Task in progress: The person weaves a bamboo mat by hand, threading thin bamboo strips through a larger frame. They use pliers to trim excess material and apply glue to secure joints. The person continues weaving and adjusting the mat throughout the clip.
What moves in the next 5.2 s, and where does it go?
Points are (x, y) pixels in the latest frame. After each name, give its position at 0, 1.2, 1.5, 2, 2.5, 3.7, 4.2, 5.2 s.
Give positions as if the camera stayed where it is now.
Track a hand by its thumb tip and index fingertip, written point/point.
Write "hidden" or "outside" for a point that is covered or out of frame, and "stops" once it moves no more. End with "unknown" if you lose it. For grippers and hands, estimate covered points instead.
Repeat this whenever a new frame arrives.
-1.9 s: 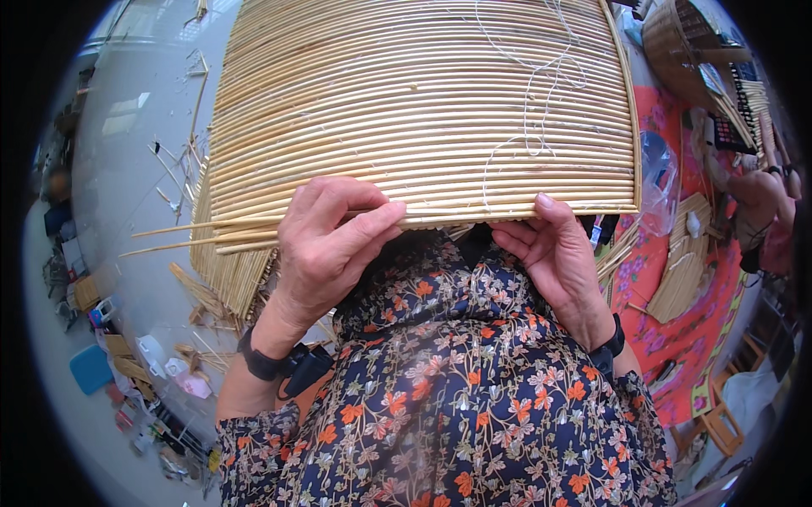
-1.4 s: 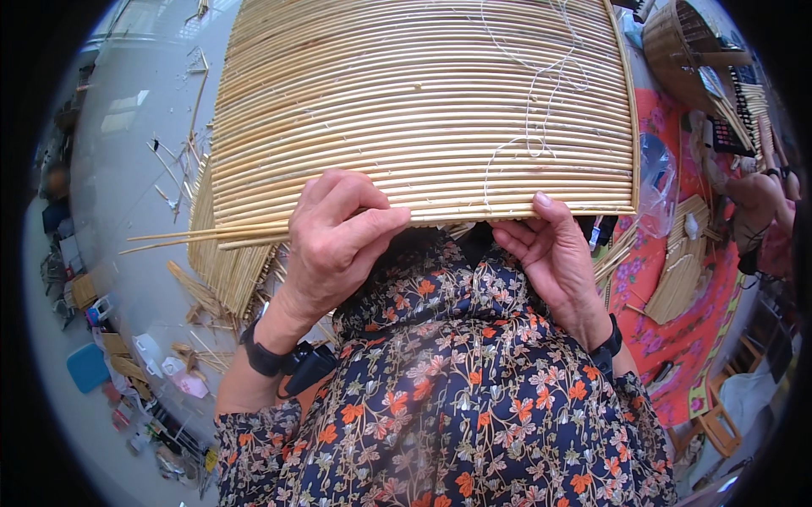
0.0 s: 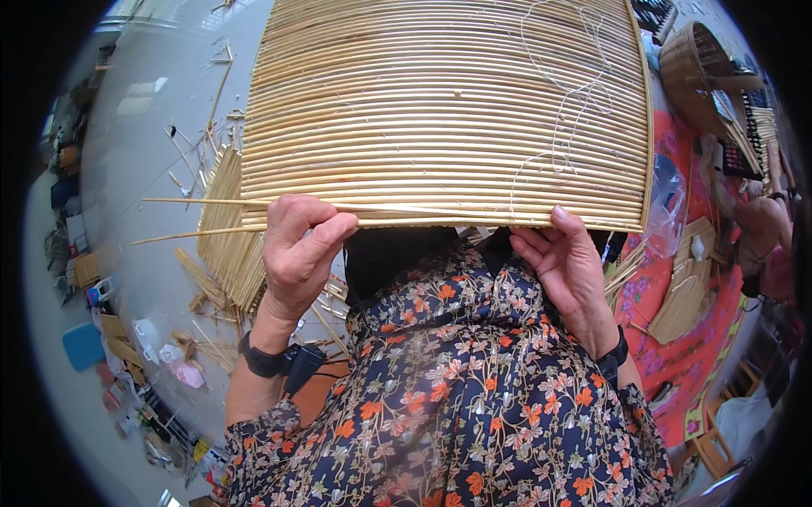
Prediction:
left hand: (350, 231)/(353, 220) (408, 227)/(432, 211) (415, 225)/(447, 209) (382, 212)/(395, 193) (364, 209)/(366, 195) (376, 217)/(381, 205) (380, 216)/(382, 208) (397, 211)/(420, 203)

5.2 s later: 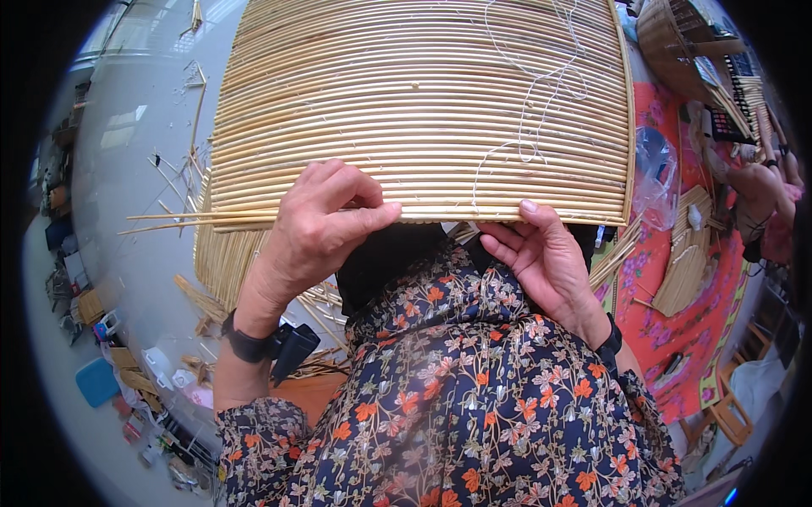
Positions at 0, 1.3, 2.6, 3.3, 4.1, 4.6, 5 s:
bamboo stick mat: (422, 91) (387, 76) (428, 70) (439, 45) (431, 43) (430, 45) (406, 79)
left hand: (375, 222)/(395, 212) (408, 220)/(405, 212) (406, 219)/(424, 201) stops
right hand: (524, 203)/(502, 197) (540, 200)/(520, 191) (527, 201)/(498, 196) (590, 101)/(586, 88) (572, 63)/(576, 59) (570, 62)/(575, 60) (611, 119)/(600, 109)

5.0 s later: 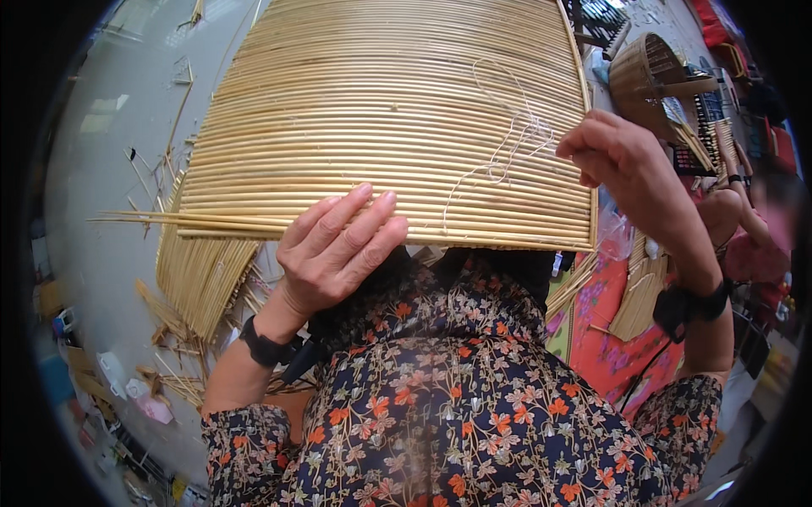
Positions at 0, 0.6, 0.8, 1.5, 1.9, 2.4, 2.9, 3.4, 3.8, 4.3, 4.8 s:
bamboo stick mat: (400, 104) (396, 103) (393, 103) (392, 104) (393, 104) (392, 104) (392, 105) (389, 112) (384, 114) (377, 110) (371, 116)
needle with white thread: (520, 132) (507, 150) (506, 150) (505, 150) (506, 149) (506, 149) (506, 150) (496, 142) (497, 144) (494, 134) (486, 137)
left hand: (385, 235)/(400, 219) (387, 236)/(401, 219) (387, 235)/(400, 218) (390, 236)/(401, 221) (390, 236)/(401, 220) (391, 239)/(405, 223) (391, 237)/(402, 222) (394, 236)/(408, 220) (397, 236)/(412, 224) (403, 228)/(415, 215) (403, 230)/(423, 210)
right hand: (577, 153)/(568, 144) (496, 243)/(502, 236) (492, 243)/(490, 236) (497, 245)/(492, 241) (502, 244)/(495, 239) (500, 245)/(495, 240) (500, 244)/(498, 240) (491, 217)/(501, 212) (487, 225)/(496, 217) (496, 219)/(514, 212) (496, 211)/(512, 207)

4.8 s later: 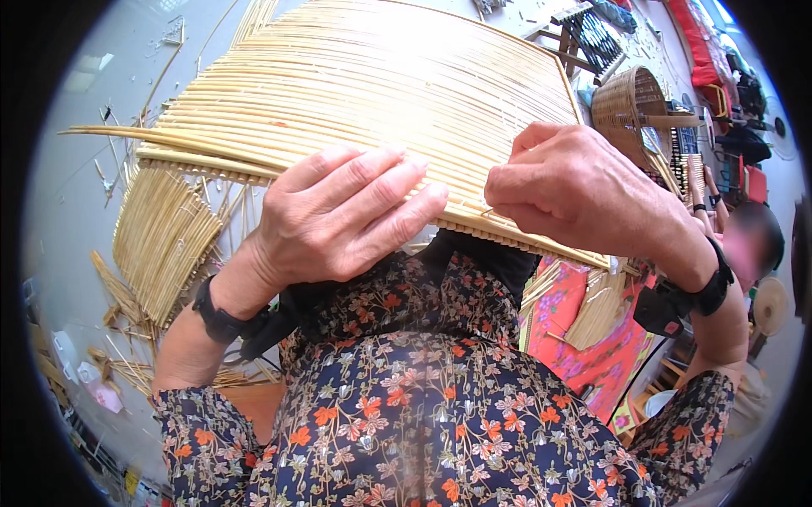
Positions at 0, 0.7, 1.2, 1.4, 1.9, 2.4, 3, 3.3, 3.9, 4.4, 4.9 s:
bamboo stick mat: (393, 86) (391, 80) (395, 78) (403, 76) (429, 69) (490, 72) (499, 77) (497, 73) (511, 79) (521, 81) (519, 79)
needle with white thread: (505, 127) (513, 125) (513, 122) (518, 121) (539, 118) (555, 105) (548, 108) (550, 110) (475, 123) (501, 230) (477, 257)
left hand: (405, 210)/(430, 191) (410, 201)/(420, 191) (409, 196)/(421, 182) (417, 192)/(423, 178) (431, 185)/(423, 160) (456, 150)/(464, 115) (462, 163)/(467, 130) (458, 172)/(463, 141) (456, 163)/(465, 126) (455, 155)/(463, 115) (441, 161)/(439, 114)
right hand: (504, 201)/(522, 198) (496, 207)/(514, 206) (491, 215)/(504, 199) (483, 220)/(494, 194) (460, 213)/(429, 126) (523, 223)/(523, 198) (459, 193)/(456, 172) (465, 196)/(462, 171) (516, 215)/(512, 214) (542, 234)/(529, 241) (576, 316)/(570, 317)

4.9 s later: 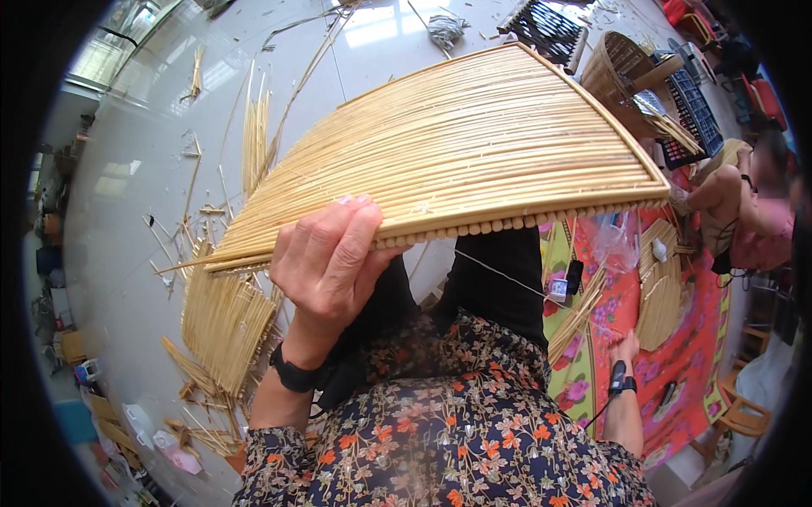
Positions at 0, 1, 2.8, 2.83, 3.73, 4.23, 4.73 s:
bamboo stick mat: (438, 139) (429, 149) (453, 100) (453, 101) (454, 102) (443, 119) (426, 149)
needle with white thread: (520, 284) (502, 269) (441, 164) (441, 163) (434, 158) (450, 192) hidden
left hand: (399, 237)/(375, 206) (422, 258)/(408, 231) (362, 157)/(350, 126) (364, 158)/(351, 126) (372, 165)/(355, 128) (395, 202)/(375, 163) (410, 258)/(398, 232)
right hand: (631, 316)/(625, 318) (457, 312)/(459, 310) (448, 187)/(447, 191) (446, 188)/(443, 188) (446, 189)/(435, 182) (460, 215)/(447, 211) (457, 276)/(445, 275)

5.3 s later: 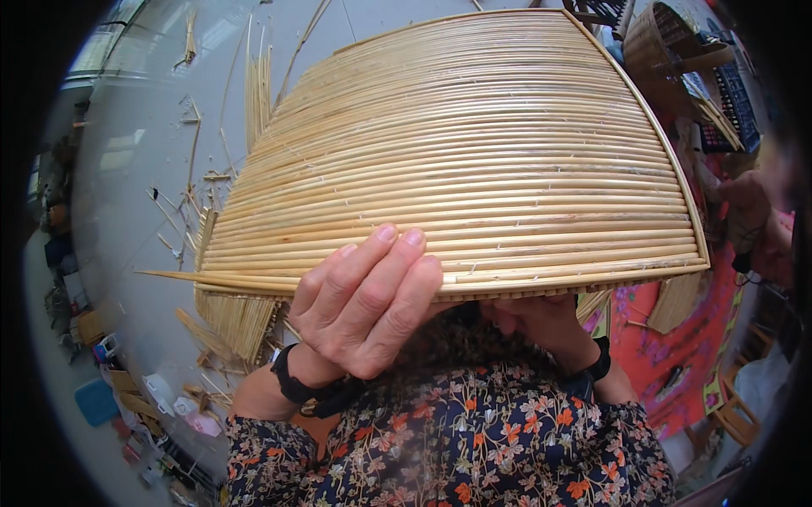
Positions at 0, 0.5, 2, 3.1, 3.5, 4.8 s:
bamboo stick mat: (457, 131) (460, 140) (466, 143) (469, 145) (465, 138) (455, 131)
left hand: (436, 289)/(423, 259) (430, 295)/(421, 267) (428, 292)/(445, 272) (426, 290)/(443, 274) (429, 285)/(440, 270) (438, 278)/(456, 258)
right hand: (488, 294)/(479, 296) (485, 304)/(478, 300) (485, 319)/(475, 275) (470, 322)/(458, 291) (481, 333)/(467, 275) (505, 317)/(492, 289)

